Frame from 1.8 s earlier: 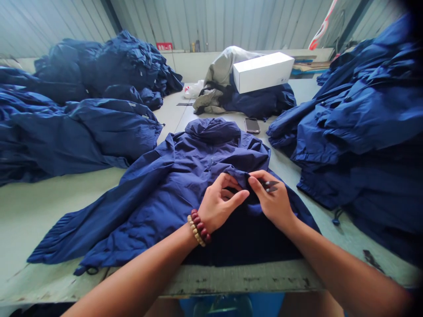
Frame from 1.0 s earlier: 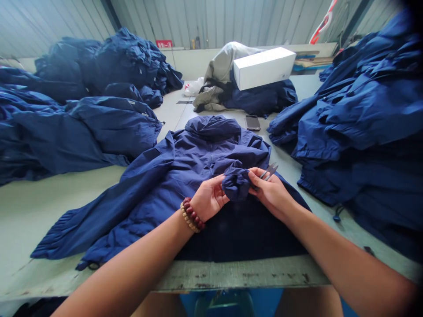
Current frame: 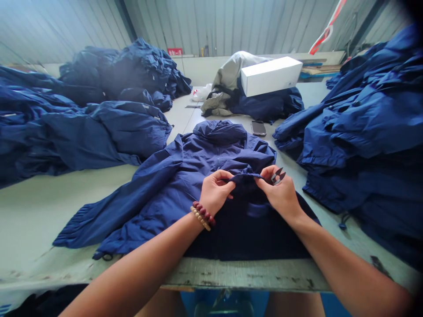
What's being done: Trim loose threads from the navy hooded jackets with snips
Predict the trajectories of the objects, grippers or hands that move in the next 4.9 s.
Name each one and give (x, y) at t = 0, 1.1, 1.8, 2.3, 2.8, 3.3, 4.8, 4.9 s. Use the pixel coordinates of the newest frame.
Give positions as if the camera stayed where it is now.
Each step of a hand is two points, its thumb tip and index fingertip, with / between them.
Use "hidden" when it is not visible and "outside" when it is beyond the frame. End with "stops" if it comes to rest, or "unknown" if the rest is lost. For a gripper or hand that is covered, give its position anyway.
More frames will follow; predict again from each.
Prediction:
navy hooded jacket: (211, 194) (214, 197) (218, 212) (214, 223) (217, 201) (212, 198) stops
black thread snips: (277, 177) (270, 178) (143, 218) (131, 207) (263, 159) (255, 174) hidden hidden
left hand: (238, 183)/(234, 180) (242, 187)/(238, 178) (88, 237)/(87, 235) (107, 218)/(116, 211) (229, 165)/(227, 162) (229, 174)/(224, 170) (230, 172)/(236, 175) (233, 177)/(237, 171)
right hand: (254, 177)/(260, 178) (250, 180)/(261, 180) (120, 220)/(134, 228) (97, 222)/(128, 222) (245, 168)/(249, 168) (246, 177)/(247, 176) (259, 167)/(260, 182) (262, 166)/(262, 180)

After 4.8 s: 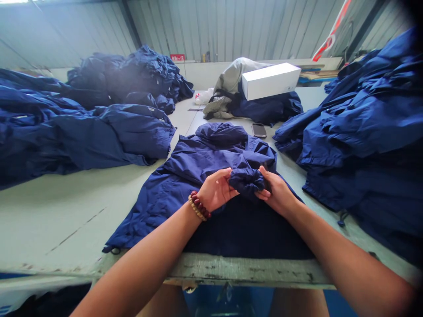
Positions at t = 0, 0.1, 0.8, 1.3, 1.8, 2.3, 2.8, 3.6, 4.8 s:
navy hooded jacket: (215, 195) (216, 195) (213, 194) (214, 194) (225, 235) (228, 240) (230, 223) (230, 228) (229, 229)
black thread snips: hidden hidden (265, 176) (264, 170) (318, 262) (249, 174) (244, 164) (243, 173) hidden
left hand: (233, 170)/(239, 173) (235, 174)/(240, 169) (229, 180)/(234, 175) (228, 184)/(217, 170) (218, 311)/(223, 239) (221, 187)/(230, 186) (216, 179)/(218, 168) (221, 176)/(222, 171) (221, 169)/(223, 161)
right hand: (260, 166)/(261, 181) (263, 164)/(263, 178) (252, 180)/(260, 179) (255, 172)/(256, 168) (296, 256)/(289, 239) (236, 175)/(237, 185) (235, 167)/(236, 159) (232, 175)/(232, 172) (230, 177)/(231, 179)

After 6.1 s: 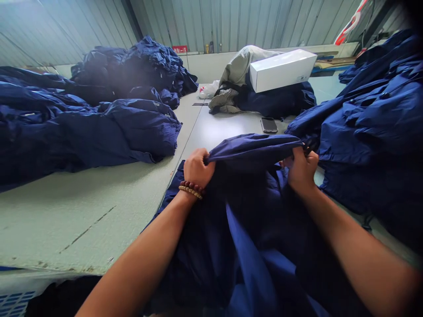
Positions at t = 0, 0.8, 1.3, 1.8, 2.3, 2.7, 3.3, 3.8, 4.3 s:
black thread snips: (307, 150) (277, 164) (279, 163) (281, 162) (286, 148) (284, 150) (283, 155) (290, 155) (293, 152)
left hand: (212, 158)/(210, 162) (223, 156)/(206, 135) unknown
right hand: (294, 140)/(292, 158) (278, 144)/(276, 139) (278, 147)/(287, 160) (277, 142)/(277, 152) (269, 149)/(289, 130) (268, 149)/(281, 130) (287, 149)/(288, 140) (291, 159)/(292, 150) (289, 153)/(293, 148)

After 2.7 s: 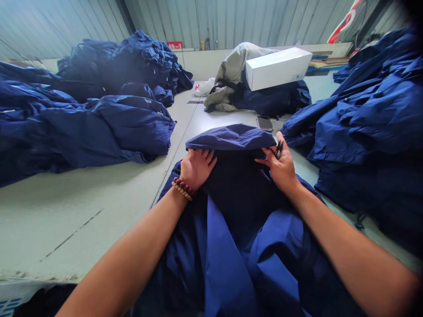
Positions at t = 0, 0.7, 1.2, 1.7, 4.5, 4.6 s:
black thread snips: (279, 150) (278, 155) (283, 155) (284, 152) (289, 172) (289, 172)
left hand: (201, 143)/(211, 143) (215, 161)/(216, 159) (194, 153)/(195, 161) (196, 161)/(195, 157) (199, 180)/(199, 158) (165, 179)/(164, 157)
right hand: (263, 149)/(277, 130) (282, 149)/(283, 140) (287, 159)/(287, 150) (284, 153)/(288, 147) unknown

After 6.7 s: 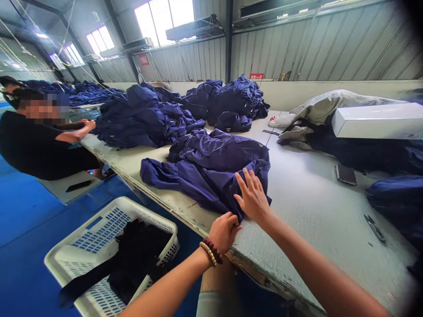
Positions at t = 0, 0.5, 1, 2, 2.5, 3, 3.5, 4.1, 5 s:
navy hooded jacket: (202, 185) (201, 195) (200, 191) (206, 175) (227, 192) (293, 232) (350, 263) (422, 285) outside
left hand: (239, 224)/(238, 227) (222, 203)/(222, 195) (224, 203)/(223, 189) (225, 211)/(223, 189) (222, 203)/(227, 194) (220, 228)/(226, 244) (253, 229)/(244, 225) (299, 280)/(298, 276) (282, 172)/(287, 167)
right hand: (238, 195)/(235, 175) (236, 213)/(237, 214) (221, 177)/(226, 166) (222, 146)/(222, 139) (247, 230)/(238, 208) (321, 300)/(311, 269) (365, 312)/(363, 262) outside/(416, 247) outside

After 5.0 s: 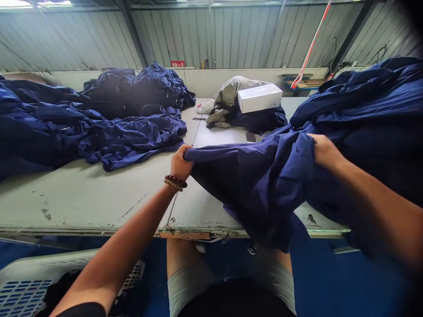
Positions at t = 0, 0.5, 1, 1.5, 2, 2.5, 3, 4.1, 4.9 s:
navy hooded jacket: (261, 180) (283, 191) (194, 188) (202, 186) (219, 172) (221, 168) stops
black thread snips: (263, 170) (263, 170) (263, 170) (263, 170) (277, 171) (280, 165) (264, 194) (249, 172) (248, 173)
left hand: (194, 158)/(196, 153) (130, 122)/(141, 127) (180, 141)/(174, 136) (219, 202)/(216, 181) (235, 185)/(230, 169) (239, 179)/(234, 165) (241, 204)/(242, 195) (235, 176)/(232, 180) (235, 178)/(234, 181)

